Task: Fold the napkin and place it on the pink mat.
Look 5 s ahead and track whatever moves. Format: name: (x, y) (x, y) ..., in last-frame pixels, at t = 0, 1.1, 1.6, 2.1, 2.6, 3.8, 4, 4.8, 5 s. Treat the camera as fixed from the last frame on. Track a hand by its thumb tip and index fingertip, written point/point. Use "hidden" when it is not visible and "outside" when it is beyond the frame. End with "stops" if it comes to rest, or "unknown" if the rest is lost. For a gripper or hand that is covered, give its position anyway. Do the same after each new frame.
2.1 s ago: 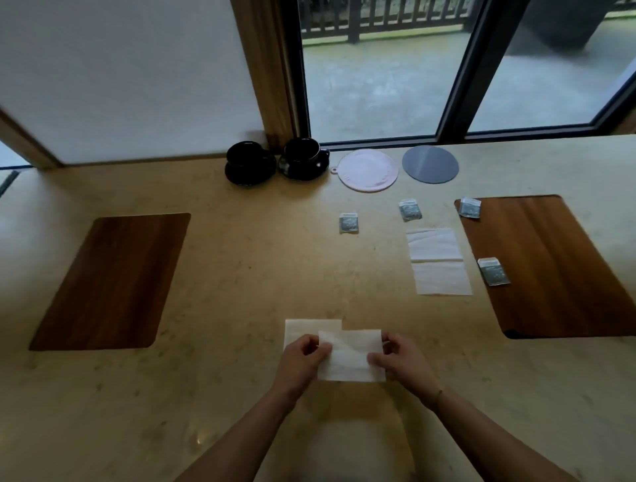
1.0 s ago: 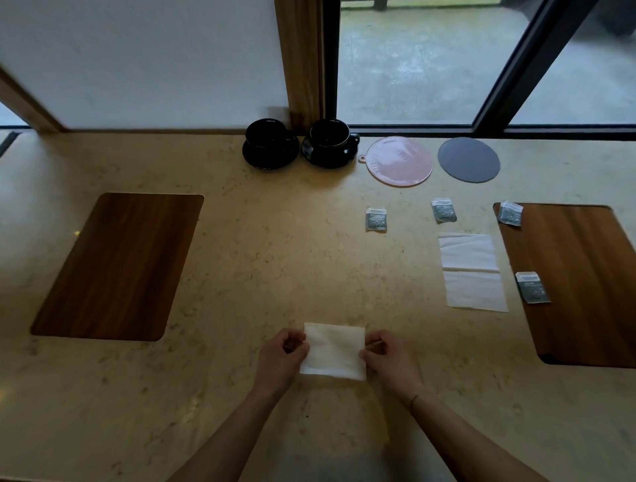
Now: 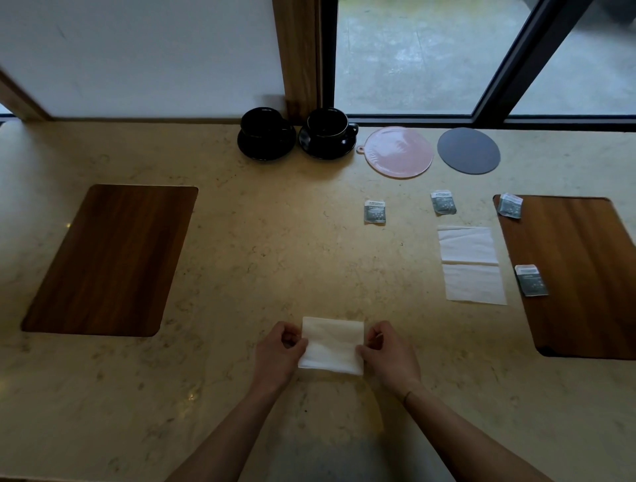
white paper napkin: (471, 264) (471, 264) (471, 264) (471, 264) (472, 263) (472, 295) (433, 315) (346, 349) (339, 353)
left hand: (306, 340)/(302, 334) (319, 338)/(314, 334) (408, 312)/(406, 305) (447, 275)/(441, 268) (454, 256)/(450, 254) (443, 276)/(447, 278) (405, 287)/(407, 290) (320, 343)/(322, 342) (314, 345)/(314, 341)
right hand: (359, 347)/(367, 340) (393, 339)/(398, 335) (482, 317)/(481, 310) (504, 279)/(499, 270) (497, 256)/(493, 256) (484, 292)/(485, 289) (445, 315)/(447, 306) (370, 347)/(372, 337) (365, 351)/(367, 339)

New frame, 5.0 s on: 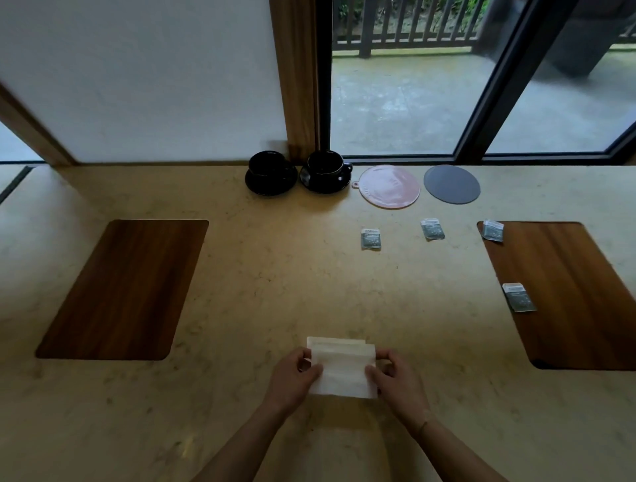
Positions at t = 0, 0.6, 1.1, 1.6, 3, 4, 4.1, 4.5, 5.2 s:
white paper napkin: (343, 370) (337, 366) (335, 363) (335, 363) (335, 364) (349, 348) (363, 342) (434, 320) (454, 281)
left hand: (319, 362)/(319, 359) (311, 357)/(308, 360) (310, 354)/(307, 352) (311, 354)/(308, 353) (318, 344)/(313, 337) (332, 337)/(327, 340) (346, 329)/(341, 334) (409, 289)/(409, 303) (421, 253)/(419, 264)
right hand: (367, 366)/(369, 356) (360, 361)/(364, 350) (356, 360)/(363, 348) (357, 359)/(364, 346) (352, 350)/(354, 336) (363, 343)/(363, 339) (374, 335)/(373, 330) (439, 293)/(438, 301) (464, 252)/(455, 265)

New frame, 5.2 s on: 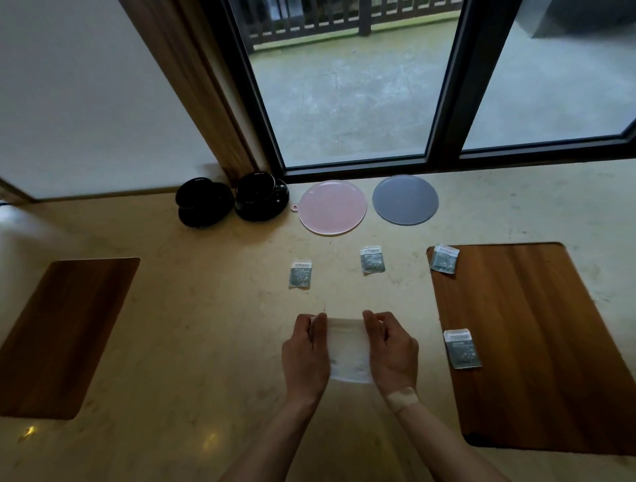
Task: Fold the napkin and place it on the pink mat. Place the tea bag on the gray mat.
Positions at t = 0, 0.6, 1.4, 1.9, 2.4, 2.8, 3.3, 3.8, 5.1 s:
white paper napkin: (349, 350) (333, 282) (331, 206) stops
gray-green tea bag: (300, 275) (300, 275) (300, 275) (300, 275) (300, 275) (300, 275) (300, 275) (306, 305) (412, 316)
gray-green tea bag: (373, 260) (373, 260) (373, 260) (373, 260) (373, 260) (373, 260) (370, 260) (367, 305) (467, 348)
left hand: (317, 311)/(321, 322) (305, 252)/(313, 268) (309, 201)/(311, 201) (314, 200)/(309, 195) (315, 203)/(308, 193) (313, 204)/(305, 194) (299, 260)/(297, 250) (302, 300)/(297, 297) (416, 312)/(409, 307)
right hand: (367, 311)/(364, 322) (354, 262)/(355, 267) (349, 199)/(349, 196) (352, 198)/(354, 191) (354, 198)/(358, 187) (353, 196)/(359, 186) (369, 252)/(373, 239) (368, 300)/(370, 289) (468, 342)/(463, 329)

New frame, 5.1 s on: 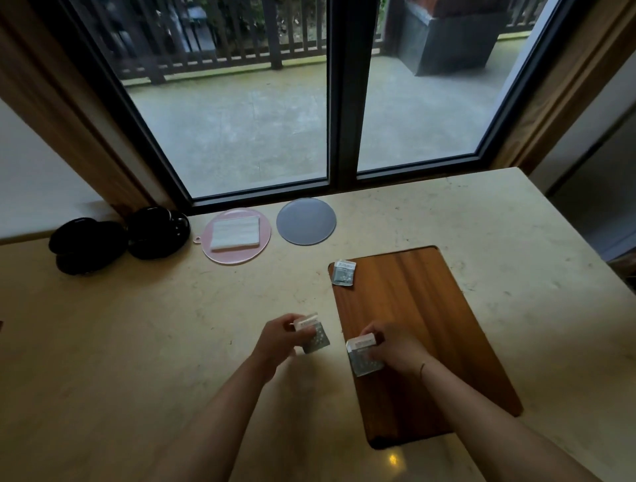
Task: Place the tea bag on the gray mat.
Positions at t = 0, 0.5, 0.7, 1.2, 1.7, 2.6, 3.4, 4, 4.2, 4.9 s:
gray-green tea bag: (313, 334) (332, 289) (343, 277) (343, 277) (327, 298) (266, 309) (281, 222) (291, 218) (293, 219) hidden
gray-green tea bag: (364, 355) (361, 358) (360, 359) (360, 361) (360, 371) (319, 309) (319, 224) (320, 214) stops
left hand: (316, 329)/(310, 325) (338, 281)/(332, 275) (347, 272)/(340, 262) (346, 270)/(339, 259) (330, 292)/(322, 285) (265, 307)/(265, 301) (281, 216)/(282, 212) (288, 211)/(293, 208) (288, 210)/(292, 207) (318, 227)/(322, 198)
right hand: (365, 349)/(359, 337) (362, 351)/(357, 330) (361, 350)/(358, 335) (358, 350)/(358, 336) (358, 364)/(354, 354) (315, 311)/(318, 301) (316, 225)/(316, 216) (315, 216)/(316, 205) (314, 216)/(316, 203) (328, 231)/(336, 219)

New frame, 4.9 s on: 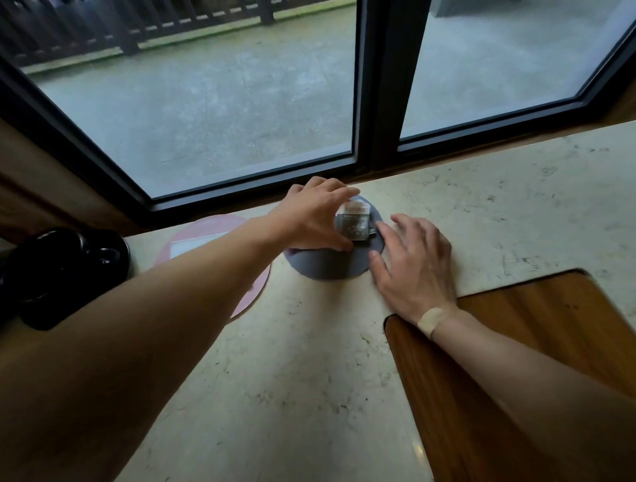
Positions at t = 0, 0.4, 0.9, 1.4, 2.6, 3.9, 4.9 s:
gray-green tea bag: (354, 221) (354, 219) (354, 218) (352, 217) (354, 216) (365, 212) (359, 216)
left hand: (353, 242)/(356, 188) (358, 238)/(351, 199) (366, 236)/(345, 202) (363, 239)/(347, 197) (363, 238)/(348, 200) (374, 227)/(355, 197) (368, 232)/(350, 197)
right hand: (373, 250)/(384, 224) (374, 252)/(383, 227) (376, 251)/(384, 227) (376, 250)/(383, 227) (382, 247)/(387, 226) (388, 244)/(395, 218) (389, 247)/(390, 221)

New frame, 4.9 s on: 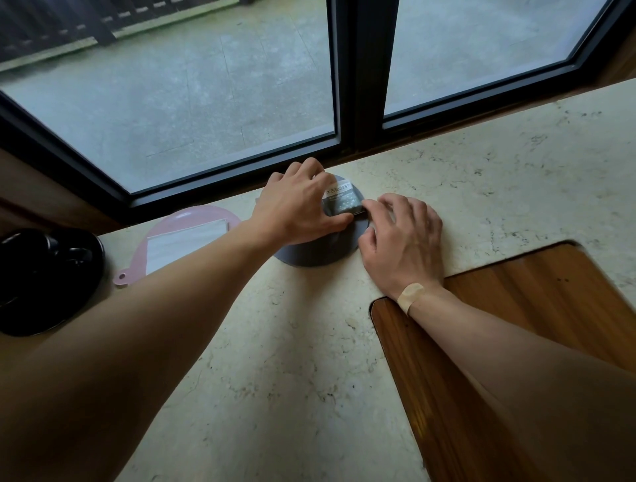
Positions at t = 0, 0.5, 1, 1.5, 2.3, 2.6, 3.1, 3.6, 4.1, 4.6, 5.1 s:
left hand: (351, 215)/(332, 180) (351, 215)/(333, 176) (350, 214)/(331, 163) (277, 228)/(265, 183) (285, 232)/(279, 193) (287, 230)/(281, 192) (288, 232)/(282, 196) (287, 238)/(280, 198) (286, 238)/(282, 198) (283, 239)/(283, 198) (285, 240)/(279, 188)
right hand: (373, 230)/(373, 203) (372, 229)/(373, 197) (372, 227)/(375, 201) (371, 228)/(376, 201) (314, 242)/(322, 201) (295, 254)/(309, 212) (296, 254)/(308, 211) stops

